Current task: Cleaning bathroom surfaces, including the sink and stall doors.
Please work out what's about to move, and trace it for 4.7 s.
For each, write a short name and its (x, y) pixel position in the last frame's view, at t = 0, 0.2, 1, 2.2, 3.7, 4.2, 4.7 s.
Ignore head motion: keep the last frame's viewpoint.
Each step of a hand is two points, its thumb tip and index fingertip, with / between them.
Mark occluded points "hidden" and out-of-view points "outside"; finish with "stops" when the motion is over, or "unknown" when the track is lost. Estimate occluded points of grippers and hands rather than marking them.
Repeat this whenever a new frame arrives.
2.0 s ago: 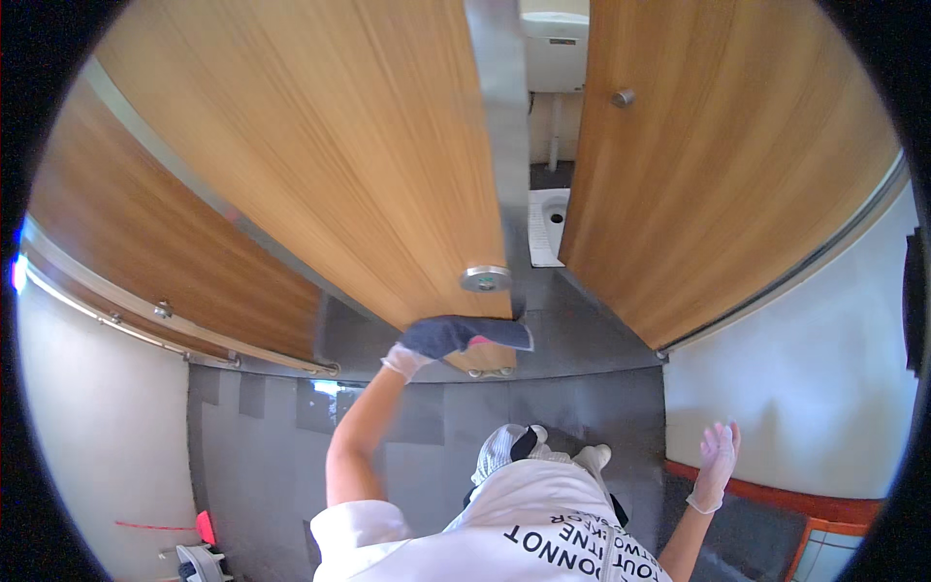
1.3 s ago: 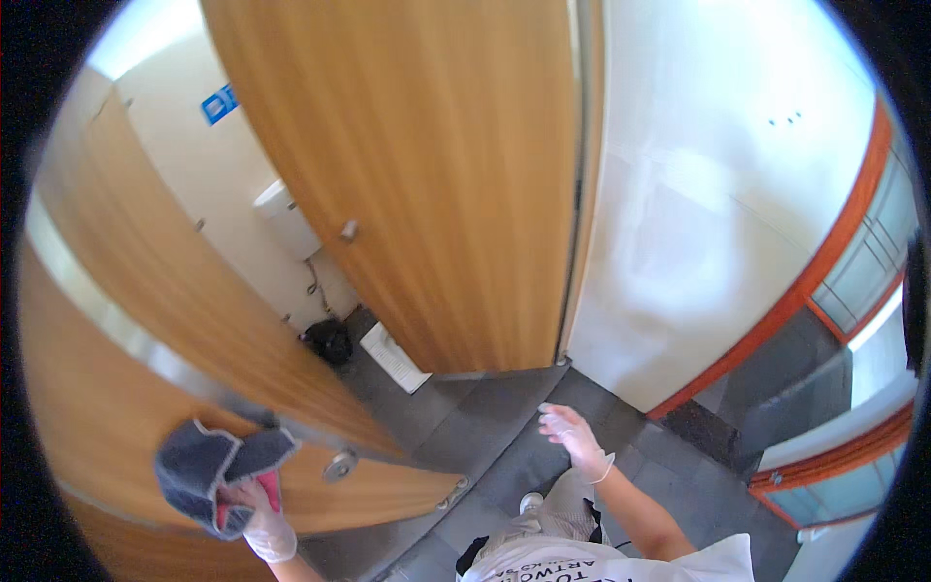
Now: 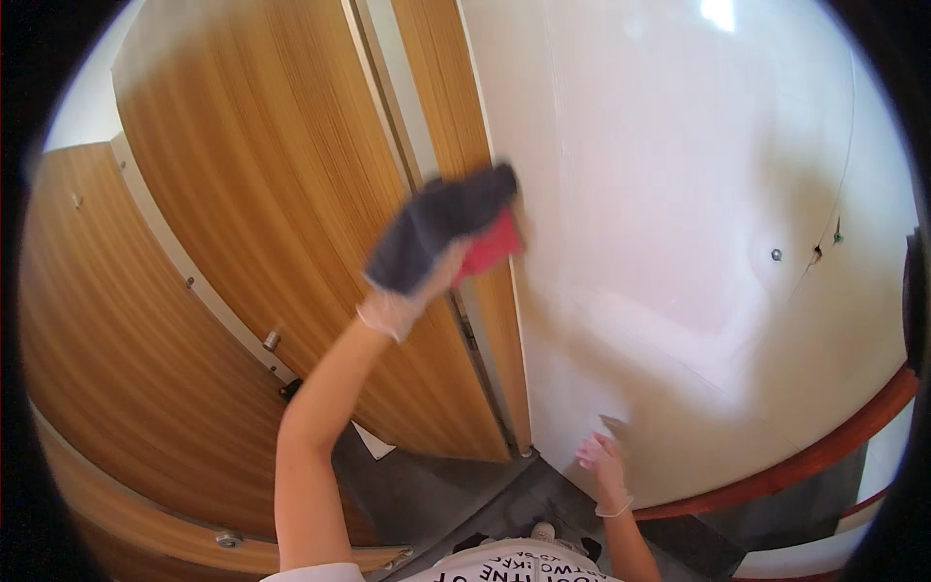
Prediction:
gray and pink cleaning cloth: (448, 226) (476, 333) (491, 241) (447, 248) (338, 310) (423, 330) (483, 400)
wooden stall door: (284, 204) (284, 204) (284, 204) (284, 204) (378, 219) (359, 230) (388, 265)
left hand: (461, 236)/(462, 214) (496, 338)/(508, 316) (499, 242)/(509, 215) (446, 256)/(474, 239) (321, 294)/(329, 289) (427, 326)/(421, 319) (484, 404)/(481, 395)
right hand: (591, 441)/(587, 436) (585, 447)/(581, 442) (602, 457)/(601, 451) (548, 445)/(547, 439) (534, 481)/(542, 476) (540, 510)/(545, 505) (566, 513)/(573, 506)

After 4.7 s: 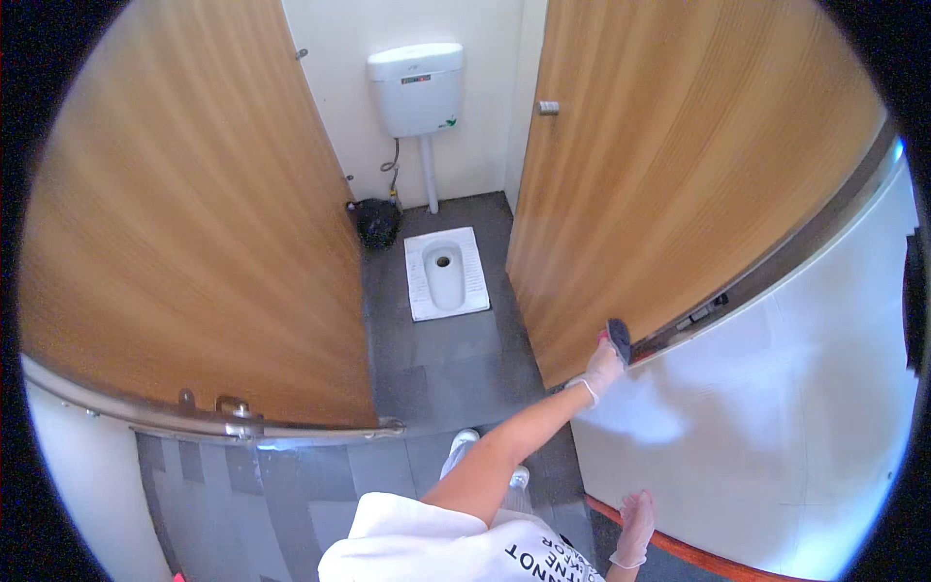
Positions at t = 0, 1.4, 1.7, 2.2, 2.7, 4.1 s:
gray and pink cleaning cloth: (618, 340) (382, 574) outside outside outside (147, 542)
wooden stall door: (676, 175) (596, 274) (596, 274) (596, 274) (596, 274) hidden
left hand: (620, 347)/(617, 334) (387, 561)/(391, 560) outside outside outside (148, 544)/(148, 537)
right hand: (646, 495)/(644, 487) (585, 475)/(578, 468) (541, 509)/(534, 500) outside/(408, 574) (295, 581)/outside (138, 532)/(143, 533)

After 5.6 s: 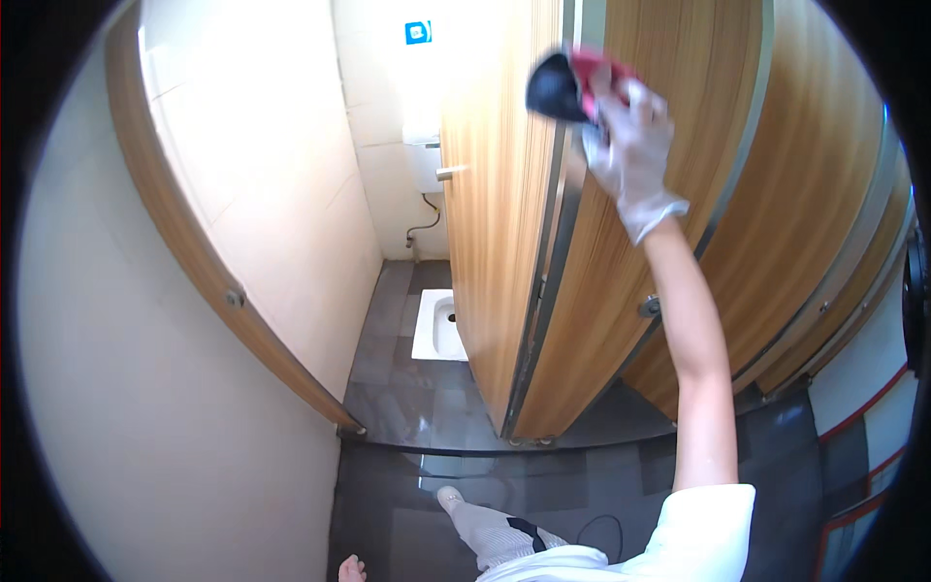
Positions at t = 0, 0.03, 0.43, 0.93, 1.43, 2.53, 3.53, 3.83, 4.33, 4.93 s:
gray and pink cleaning cloth: (572, 84) (566, 64) (565, 229) (513, 382) (203, 206) (274, 338) (521, 333) (528, 334) (529, 326) (530, 316)
wooden stall door with tape marks: (499, 218) (499, 218) (499, 218) (499, 218) (499, 218) (499, 218) (510, 195) (513, 199) (510, 217) (511, 219)
left hand: (354, 564)/(354, 561) (343, 551)/(343, 549) (351, 470)/(359, 468) (345, 466)/(354, 465) (302, 510)/(310, 508) (286, 509)/(287, 504) (294, 369)/(296, 353) (296, 352)/(287, 329) stops
right hand: (583, 148)/(586, 107) (582, 103)/(587, 59) (557, 244)/(571, 213) (516, 371)/(516, 364) (218, 226)/(212, 205) (275, 341)/(276, 327) (531, 318)/(535, 315) (534, 321)/(539, 320) (537, 311)/(542, 309) (539, 297)/(539, 301)

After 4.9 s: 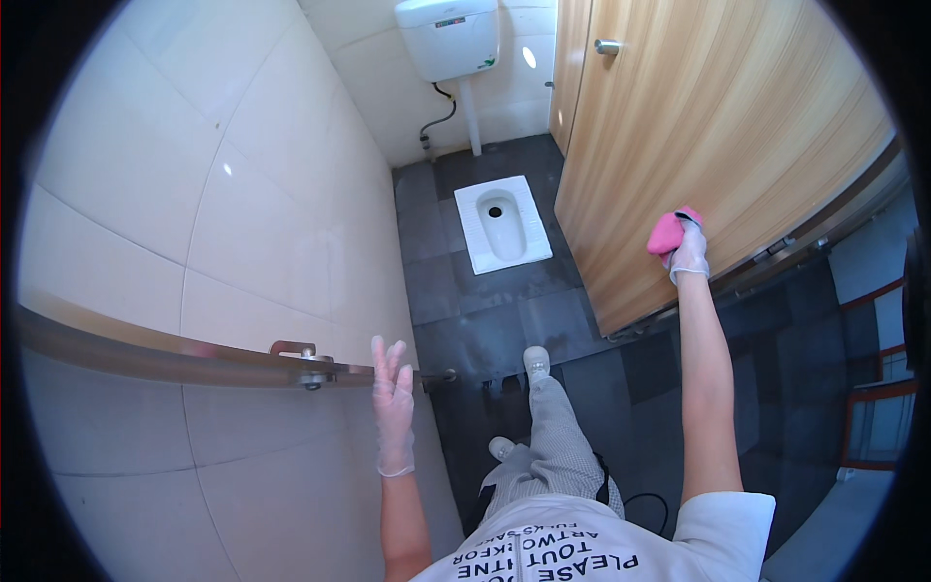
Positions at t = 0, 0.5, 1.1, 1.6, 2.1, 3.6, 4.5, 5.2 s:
gray and pink cleaning cloth: (671, 231) (675, 230) (677, 229) (682, 238) (677, 244) (741, 504) (780, 421) (790, 412)
wooden stall door with tape marks: (698, 138) (711, 145) (712, 159) (706, 180) (715, 185) hidden hidden hidden
wooden stall door: hidden hidden hidden hidden hidden (828, 195) (825, 143) (822, 161)
right hand: (680, 210)/(678, 213) (684, 207)/(681, 211) (689, 208)/(685, 213) (691, 218)/(694, 219) (690, 225)/(688, 226) (752, 503)/(749, 501) (791, 433)/(787, 427) (802, 412)/(796, 408)

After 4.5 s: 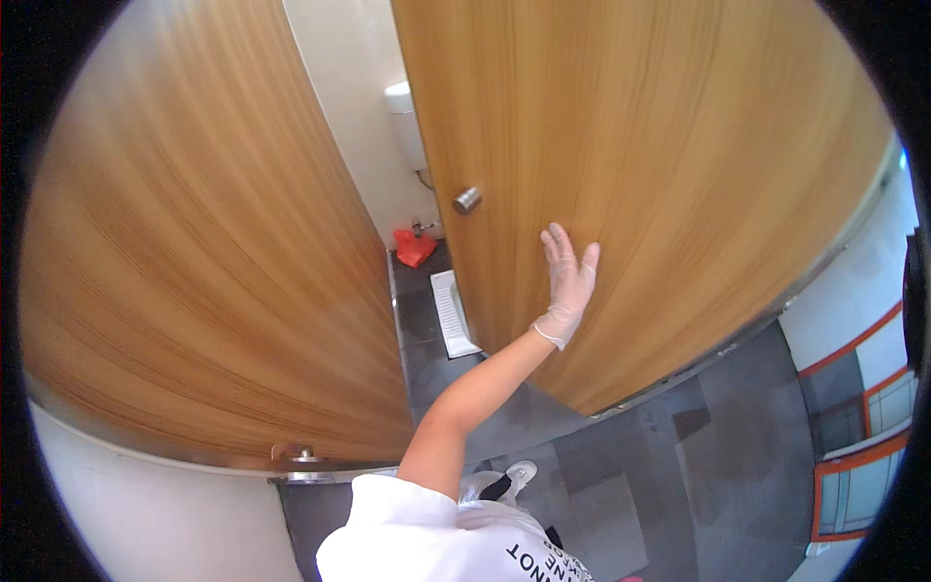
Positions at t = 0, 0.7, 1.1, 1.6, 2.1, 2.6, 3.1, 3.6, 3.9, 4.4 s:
gray and pink cleaning cloth: (631, 578) (626, 581) outside outside outside outside outside outside stops
wooden stall door: (640, 182) (640, 223) (665, 220) (667, 235) (668, 250) (644, 197) (633, 192) (646, 195) (638, 198) (632, 195)
left hand: (592, 246)/(546, 225) (646, 292)/(620, 259) (668, 285)/(648, 257) unknown
right hand: outside (649, 581)/(634, 578) outside/(641, 581) outside/(647, 577) outside outside outside outside outside outside

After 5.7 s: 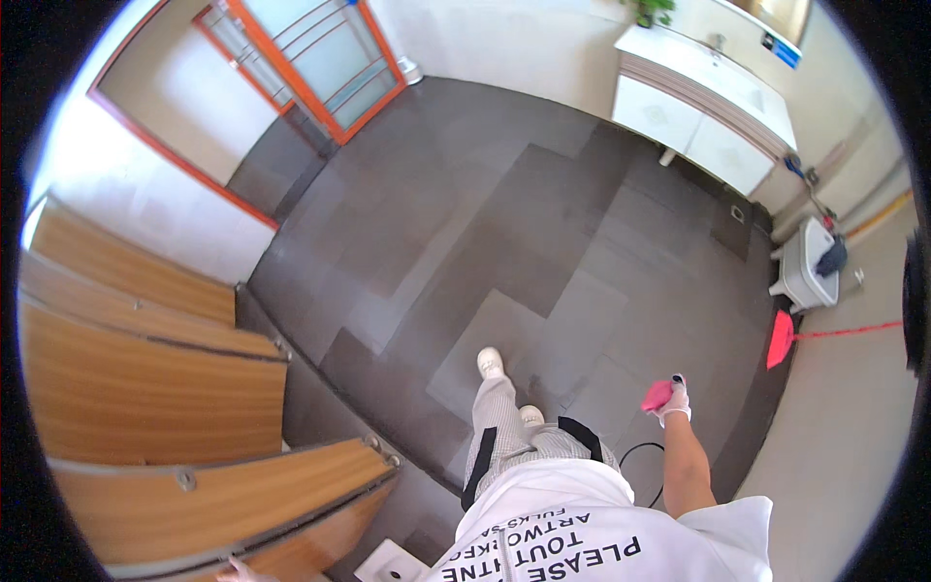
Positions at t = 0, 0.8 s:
gray and pink cleaning cloth: (659, 394) (700, 317)
left hand: (223, 551)/(214, 566) (333, 268)/(326, 270)
right hand: (672, 376)/(668, 378) (706, 314)/(707, 315)

